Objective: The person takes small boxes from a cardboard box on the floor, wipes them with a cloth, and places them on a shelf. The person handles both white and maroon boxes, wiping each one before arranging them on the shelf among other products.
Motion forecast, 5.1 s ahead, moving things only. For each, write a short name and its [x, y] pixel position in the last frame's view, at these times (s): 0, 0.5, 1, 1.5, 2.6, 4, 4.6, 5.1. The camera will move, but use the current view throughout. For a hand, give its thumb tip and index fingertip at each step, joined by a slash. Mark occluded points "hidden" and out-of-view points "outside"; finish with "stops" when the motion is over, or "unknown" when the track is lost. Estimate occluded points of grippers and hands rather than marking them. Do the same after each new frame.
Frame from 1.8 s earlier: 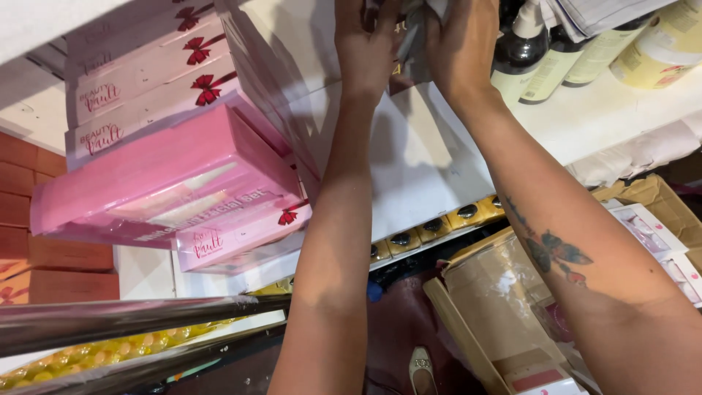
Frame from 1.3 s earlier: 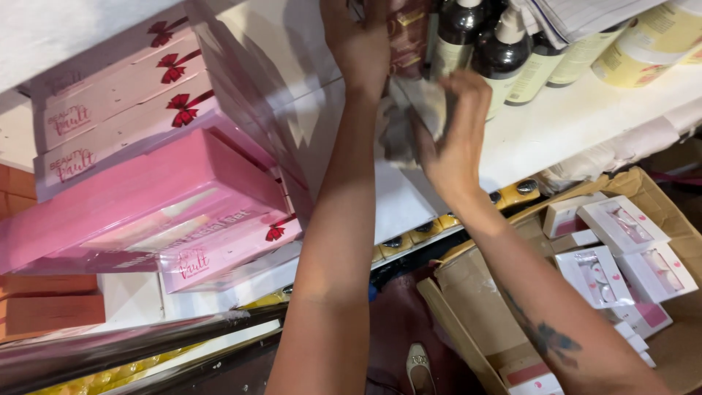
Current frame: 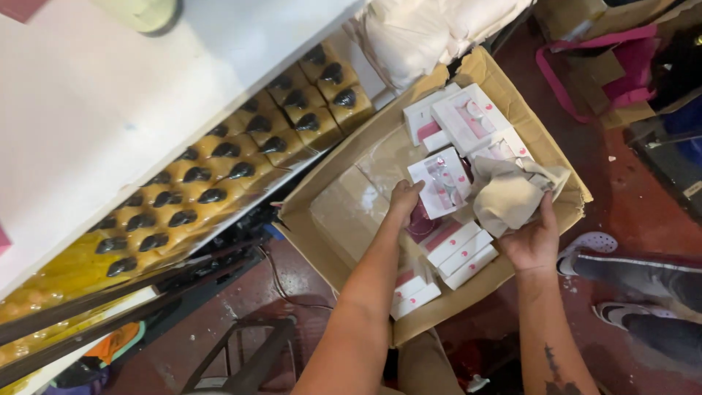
beige wiping cloth: [511, 195] [502, 193] [410, 178] [326, 232] [377, 288] hidden hidden hidden
white and pink window box: [441, 182] [435, 180] [393, 221] [348, 268] [300, 268] hidden hidden hidden
left hand: [422, 183]/[417, 190] [420, 181]/[419, 184] [381, 219]/[379, 215] [337, 272]/[324, 243] [281, 288]/[280, 257] unknown
right hand: [552, 191]/[519, 175] [526, 188]/[513, 175] [409, 204]/[407, 170] [306, 263]/[310, 224] [399, 271]/[371, 263] unknown

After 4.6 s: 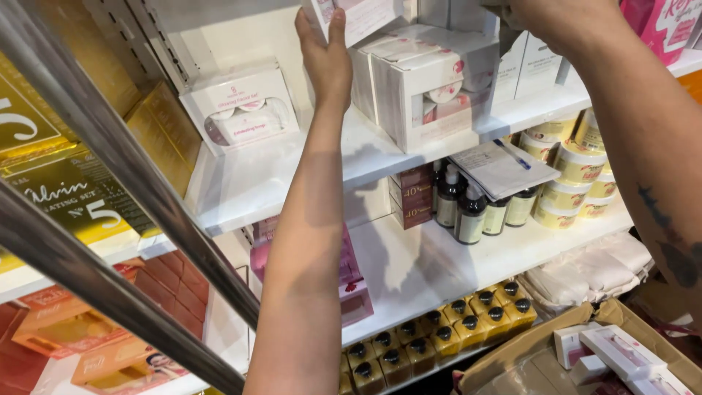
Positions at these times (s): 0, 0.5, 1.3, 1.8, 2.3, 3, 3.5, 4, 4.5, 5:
beige wiping cloth: [507, 20] [482, 12] [404, 15] [519, 77] [669, 158] [687, 343] [668, 353] [681, 321] [549, 337] [505, 372]
white and pink window box: [353, 13] [388, 8] [378, 16] [402, 21] hidden hidden hidden hidden hidden hidden
white and pink window box: [622, 352] [622, 352] [622, 352] [622, 352] [622, 352] [622, 352] [640, 283] [643, 280] [598, 320] [565, 376]
left hand: [335, 13]/[308, 4] [374, 18]/[336, 7] [369, 29]/[347, 13] [366, 7]/outside [545, 177]/[548, 158] [581, 330]/[579, 327] [598, 328]/[598, 334] [561, 326]/[564, 324] [512, 344]/[519, 338] [477, 365]/[486, 358]
right hand: outside/[516, 6] outside/[458, 11] [402, 14]/[420, 5] unknown

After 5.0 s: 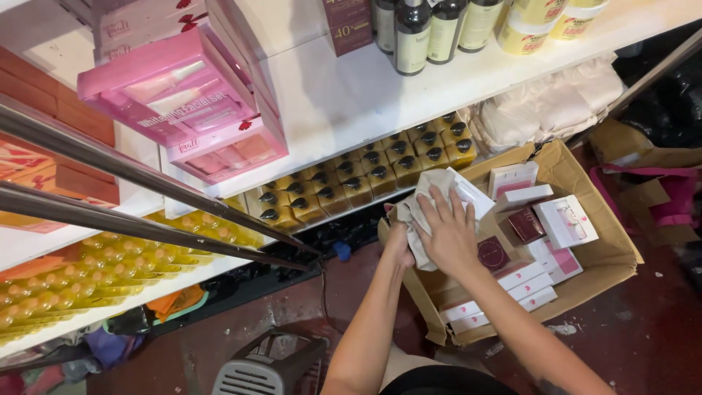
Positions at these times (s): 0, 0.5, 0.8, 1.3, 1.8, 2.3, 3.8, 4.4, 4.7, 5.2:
beige wiping cloth: [428, 214] [475, 186] [460, 203] [421, 191] [494, 175] [500, 192] outside outside outside outside
white and pink window box: [458, 204] [440, 219] [427, 207] [455, 191] [419, 190] [446, 173] outside outside outside outside
left hand: [411, 211]/[423, 206] [391, 197]/[435, 199] [400, 202]/[437, 206] [412, 198]/[422, 192] [395, 183]/[402, 179] [436, 182]/[437, 162] outside outside outside outside
right hand: [420, 220]/[426, 191] [462, 186]/[462, 153] [470, 215]/[441, 182] [407, 215]/[409, 184] [489, 170]/[499, 158] [481, 178]/[469, 167] unknown

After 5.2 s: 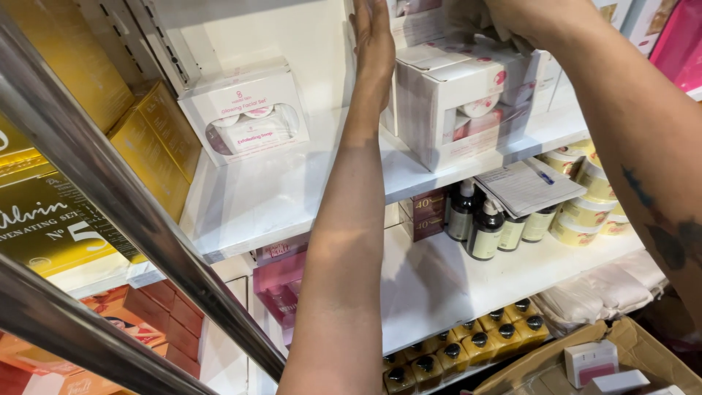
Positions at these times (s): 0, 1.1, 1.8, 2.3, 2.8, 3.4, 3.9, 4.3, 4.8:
beige wiping cloth: [477, 20] outside outside outside [600, 391] [603, 388] [580, 359] [600, 357] [599, 372]
maroon cube box: outside outside outside outside [551, 385] [544, 366] [561, 373] [581, 382] [591, 384]
left hand: outside [600, 248]/[592, 208] [586, 366]/[576, 328] outside/[543, 376] outside/[542, 366] [545, 386]/[524, 344] [575, 391]/[544, 355] outside/[559, 358] outside/[571, 362]
right hand: outside/[481, 30] outside outside outside/[625, 389] [613, 385]/[602, 379] [614, 385]/[606, 376] [569, 378]/[569, 361] [593, 362]/[599, 344] [581, 382]/[585, 357]

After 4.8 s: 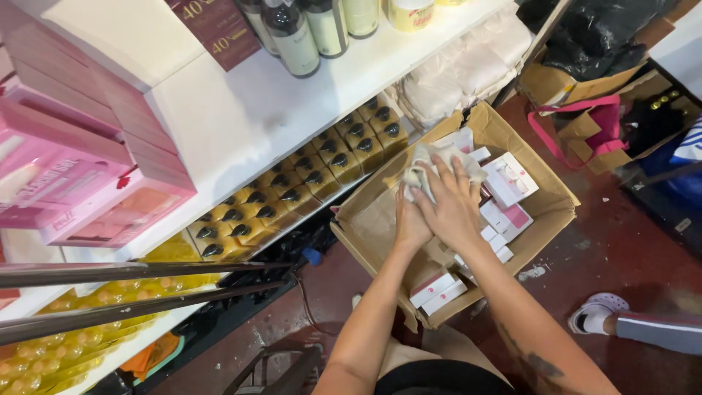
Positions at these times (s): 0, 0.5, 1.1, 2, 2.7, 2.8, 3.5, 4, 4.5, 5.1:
beige wiping cloth: [437, 173] [488, 145] [489, 134] [476, 170] [455, 151] [383, 151] [417, 10] outside [328, 104] [336, 129]
maroon cube box: [437, 187] [441, 188] [437, 189] [428, 184] [386, 172] [375, 183] [213, 119] outside [206, 103] [295, 92]
left hand: [447, 200]/[421, 171] [449, 213]/[412, 170] [443, 204]/[402, 174] [414, 185]/[424, 172] [409, 193]/[350, 156] [419, 207]/[362, 156] [293, 186]/[149, 82] outside [263, 153]/[146, 59] [317, 119]/[262, 85]
right hand: [418, 188]/[425, 162] [480, 147]/[482, 148] [480, 141]/[485, 133] [473, 152]/[454, 154] [454, 147]/[450, 135] [382, 175]/[380, 151] outside unknown

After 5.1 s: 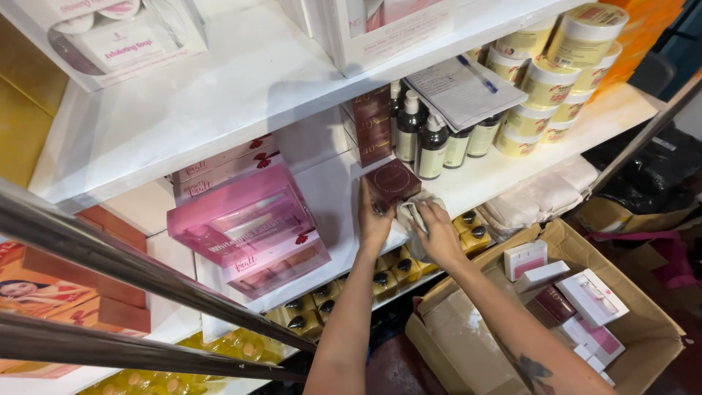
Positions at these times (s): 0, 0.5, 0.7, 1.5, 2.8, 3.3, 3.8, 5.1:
beige wiping cloth: [417, 214] [423, 208] [421, 207] [535, 263] [546, 263] [551, 257] [519, 250] [493, 280]
maroon cube box: [392, 184] [390, 169] [391, 167] [376, 159] [376, 159] [376, 159] [376, 159] hidden
maroon cube box: [552, 304] [552, 304] [552, 304] hidden [520, 251] [524, 238] hidden hidden
left hand: [401, 205]/[361, 176] [399, 189]/[369, 168] [398, 186]/[368, 166] [453, 205]/[434, 186] [524, 270]/[502, 241] [526, 259]/[503, 226] [504, 255]/[493, 232] [484, 276]/[467, 249]
right hand: [413, 224]/[417, 202] [405, 209]/[408, 185] [404, 210]/[407, 186] [538, 272]/[540, 243] [546, 268]/[552, 251] [550, 257]/[557, 239] [516, 254]/[531, 231] [486, 276]/[490, 255]

